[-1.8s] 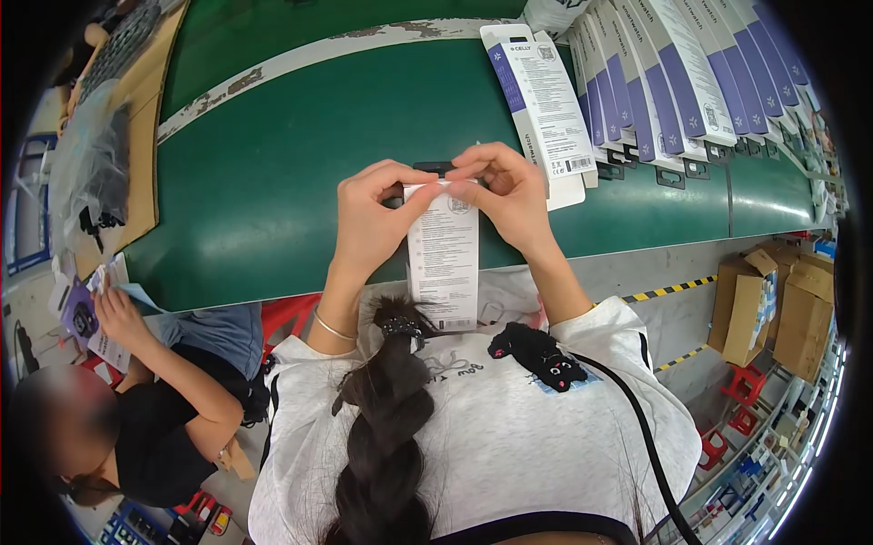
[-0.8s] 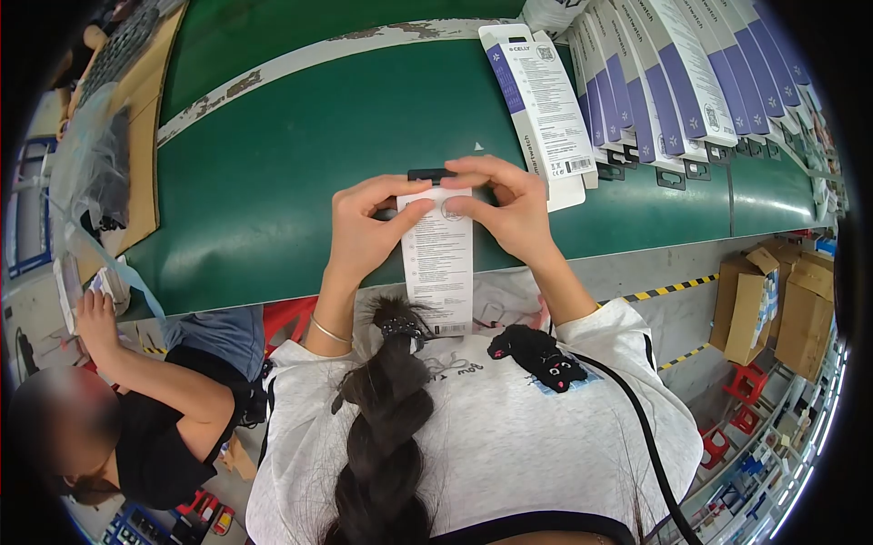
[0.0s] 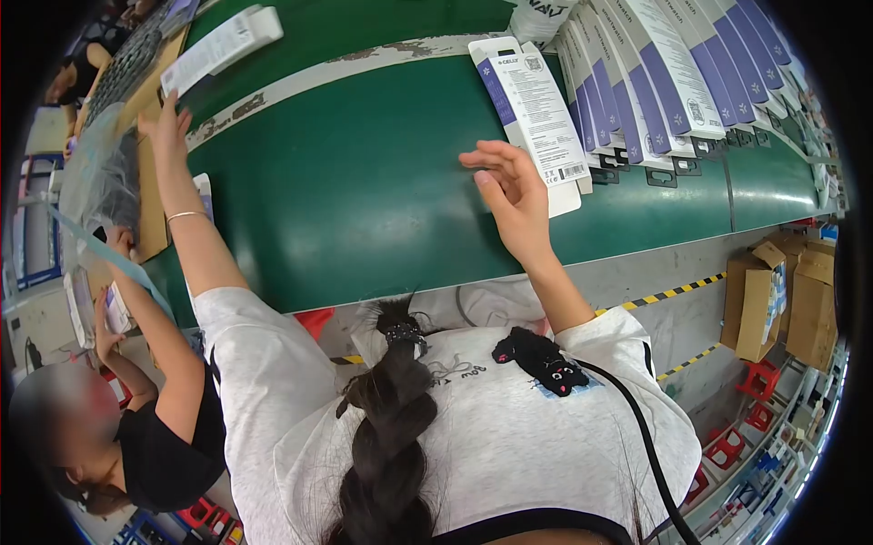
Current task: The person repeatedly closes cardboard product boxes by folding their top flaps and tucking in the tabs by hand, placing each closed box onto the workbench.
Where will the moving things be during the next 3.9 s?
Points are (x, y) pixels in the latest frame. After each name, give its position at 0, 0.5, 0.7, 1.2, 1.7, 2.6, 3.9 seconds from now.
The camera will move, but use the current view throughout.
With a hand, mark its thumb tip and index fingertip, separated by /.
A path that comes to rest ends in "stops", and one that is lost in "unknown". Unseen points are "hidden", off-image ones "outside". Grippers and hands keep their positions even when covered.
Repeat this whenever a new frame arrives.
white and purple product box: (203, 199) (206, 251) (251, 230) (432, 242) (422, 251) (434, 261) (420, 275)
left hand: (178, 91)/(152, 107) (188, 167)/(179, 158) (228, 172)/(217, 164) (424, 181)/(404, 153) (414, 197)/(412, 188) (432, 192)/(423, 192) (404, 234)/(402, 213)
right hand: (481, 176)/(481, 146) (464, 185)/(456, 169) (458, 191)/(448, 176) (467, 185)/(468, 150) (456, 195)/(442, 176) (450, 201)/(451, 175) (443, 235)/(434, 206)

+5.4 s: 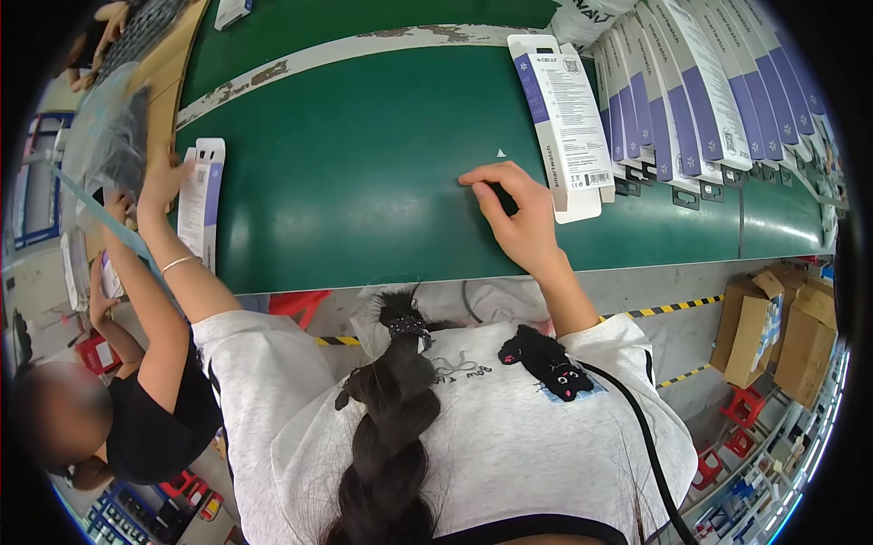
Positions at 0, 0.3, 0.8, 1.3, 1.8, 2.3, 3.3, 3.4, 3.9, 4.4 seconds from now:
white and purple product box: (199, 207) (283, 198) (468, 231) (473, 246) (476, 251) (483, 256) (466, 271) stops
left hand: (175, 149)/(165, 130) (272, 136)/(258, 124) (456, 175)/(450, 152) (453, 181)/(447, 149) (464, 187)/(463, 177) (474, 179)/(469, 181) (455, 231)/(455, 211) (456, 231)/(455, 211) (463, 252)/(451, 212) (458, 249)/(450, 222)
right hand: (481, 184)/(474, 176) (475, 187)/(464, 178) (495, 192)/(498, 140) (503, 182)/(511, 163) (485, 184)/(498, 157) (494, 179)/(502, 157) (471, 233)/(484, 193) (471, 231)/(485, 191) (464, 239)/(506, 177) (460, 241)/(487, 199)

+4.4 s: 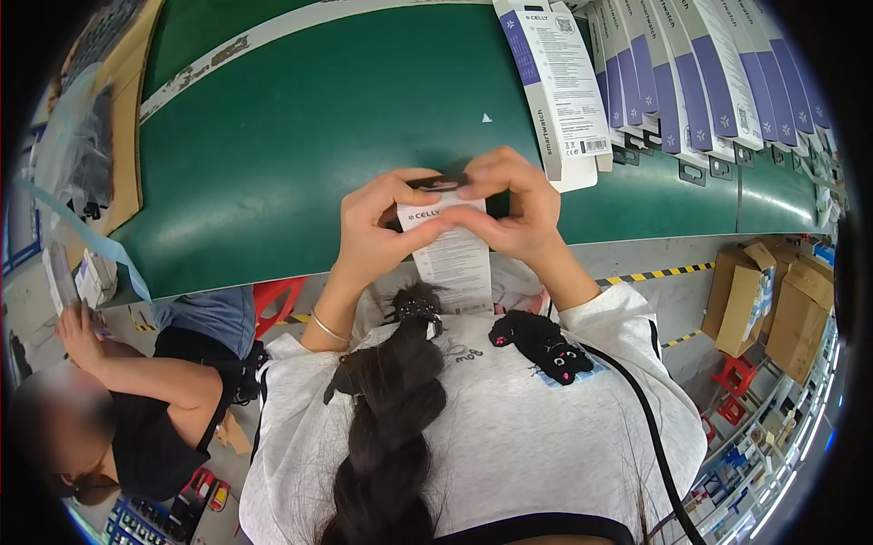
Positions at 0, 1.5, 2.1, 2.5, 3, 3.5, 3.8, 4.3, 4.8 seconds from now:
white and purple product box: (452, 253) outside hidden hidden hidden hidden hidden hidden hidden
white and purple product box: (557, 84) (407, 152) (443, 208) (448, 224) (451, 235) (464, 237) (466, 239) (454, 257) (355, 91)
left hand: (443, 226)/(433, 197) (396, 88)/(327, 49) (428, 156)/(394, 99) (422, 167)/(415, 126) (433, 163)/(437, 150) (462, 155)/(454, 156) (457, 182)/(458, 154) (439, 199)/(442, 178) (242, 53)/(245, 40)
right hand: (445, 218)/(474, 172) (453, 181)/(438, 177) (475, 160)/(476, 104) (482, 167)/(463, 133) (464, 167)/(468, 114) (481, 149)/(493, 121) (510, 147)/(502, 140) (493, 179)/(478, 176) (554, 159)/(536, 119)

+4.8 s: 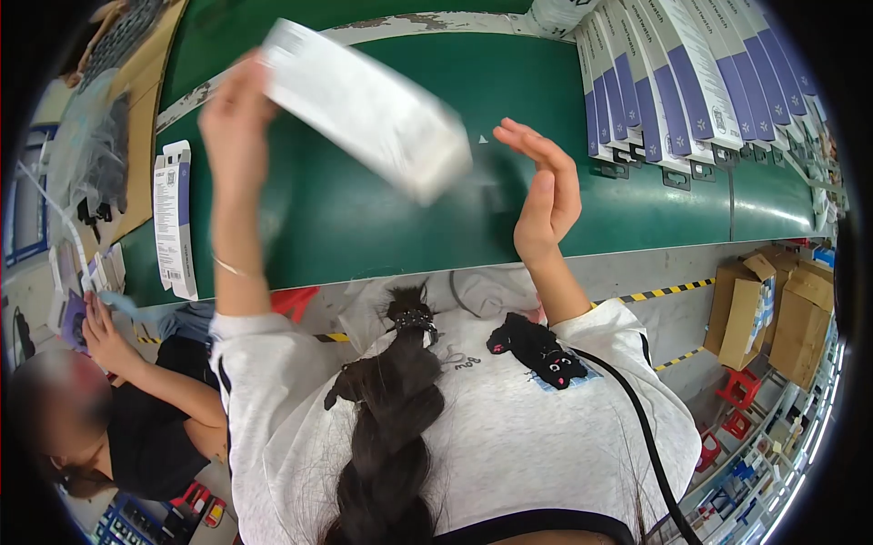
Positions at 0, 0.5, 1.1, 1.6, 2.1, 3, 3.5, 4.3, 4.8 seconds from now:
white and purple product box: (366, 112) outside hidden hidden hidden hidden hidden hidden hidden
white and purple product box: (173, 222) (176, 218) (458, 223) (450, 228) (455, 243) (462, 253) (454, 253) (450, 261) (427, 215)
left hand: (264, 73)/(265, 61) (162, 190)/(156, 162) (450, 179)/(416, 124) (449, 192)/(433, 153) (442, 187)/(440, 170) (452, 218)/(448, 190) (440, 215)/(439, 191) (438, 230)/(437, 202) (374, 160)/(371, 140)
right hand: (542, 171)/(525, 136) (495, 159)/(485, 149) (471, 175)/(483, 120) (474, 169)/(463, 147) (472, 181)/(468, 146) (491, 191)/(481, 180) (477, 198)/(469, 173) (474, 212)/(467, 193) (485, 196)/(491, 153)

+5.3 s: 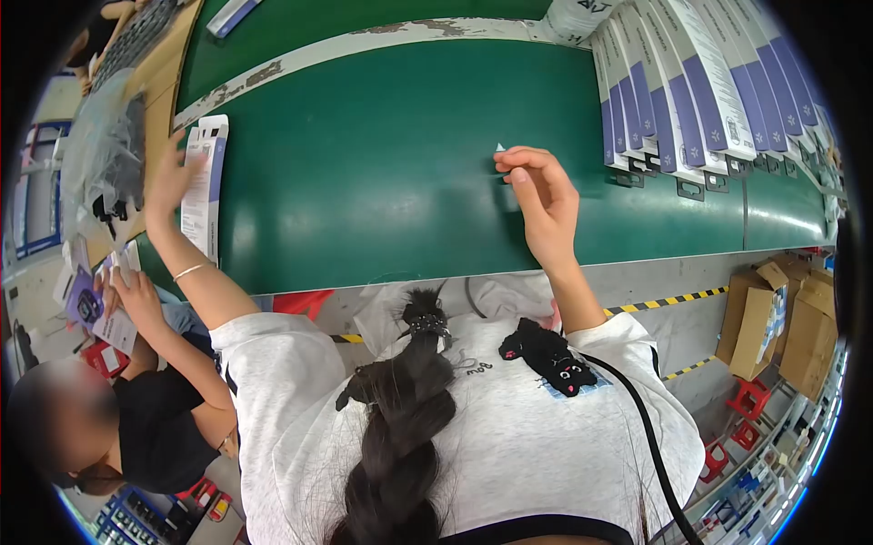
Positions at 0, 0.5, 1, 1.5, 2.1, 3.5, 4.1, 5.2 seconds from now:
white and purple product box: (202, 193) (441, 225) (439, 227) (435, 242) (455, 254) (461, 265) (318, 18) hidden
white and purple product box: hidden hidden hidden hidden (207, 216) (207, 216) (207, 216) (466, 233)
left hand: (197, 146)/(184, 128) (464, 192)/(419, 133) (457, 194)/(439, 141) (441, 200)/(440, 169) (443, 185)/(445, 177) (447, 215)/(450, 192) (234, 57)/(191, 57) (467, 193)/(435, 144)
right hand: (515, 173)/(508, 160) (483, 192)/(486, 148) (477, 195)/(476, 143) (476, 206)/(463, 165) (477, 199)/(469, 166) (478, 214)/(471, 188) (554, 146)/(550, 127) (496, 180)/(493, 140)

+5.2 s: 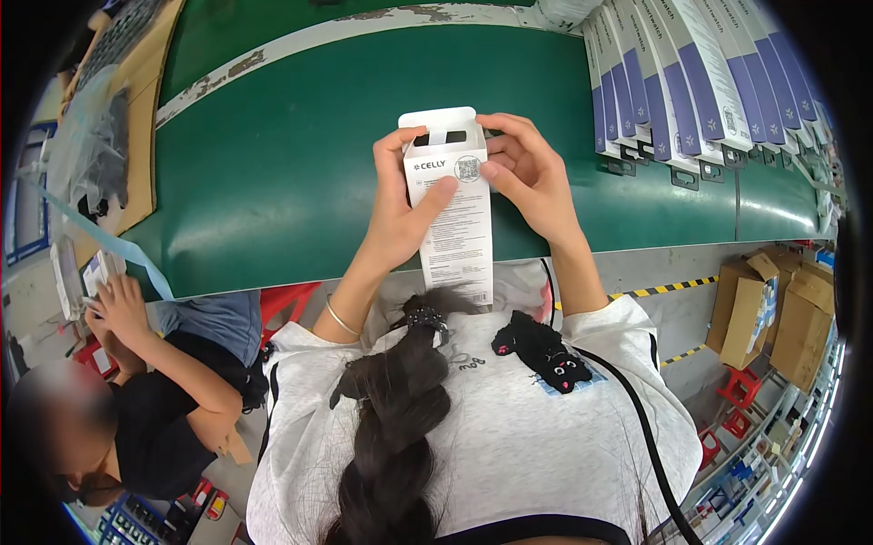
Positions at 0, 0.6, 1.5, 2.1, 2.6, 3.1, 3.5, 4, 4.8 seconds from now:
white and purple product box: (453, 222) (477, 227) (478, 219) (475, 234) (470, 242) (461, 245) (451, 243) outside outside
white and purple product box: hidden hidden hidden (168, 219) (168, 219) (168, 219) (168, 219) (168, 219) (461, 215)
left hand: (454, 180)/(420, 131) (486, 204)/(438, 136) (475, 191)/(463, 146) (452, 183)/(448, 156) (450, 175)/(448, 169) (449, 211)/(447, 179) (426, 188)/(423, 164) (161, 103)/(147, 97) (457, 172)/(430, 115)
right hand: (484, 167)/(481, 126) (492, 152)/(492, 131) (511, 165)/(508, 137) (503, 173)/(491, 132) (480, 168)/(477, 151) (477, 204)/(476, 176) (480, 196)/(477, 159) (557, 139)/(538, 123) (495, 169)/(494, 125)

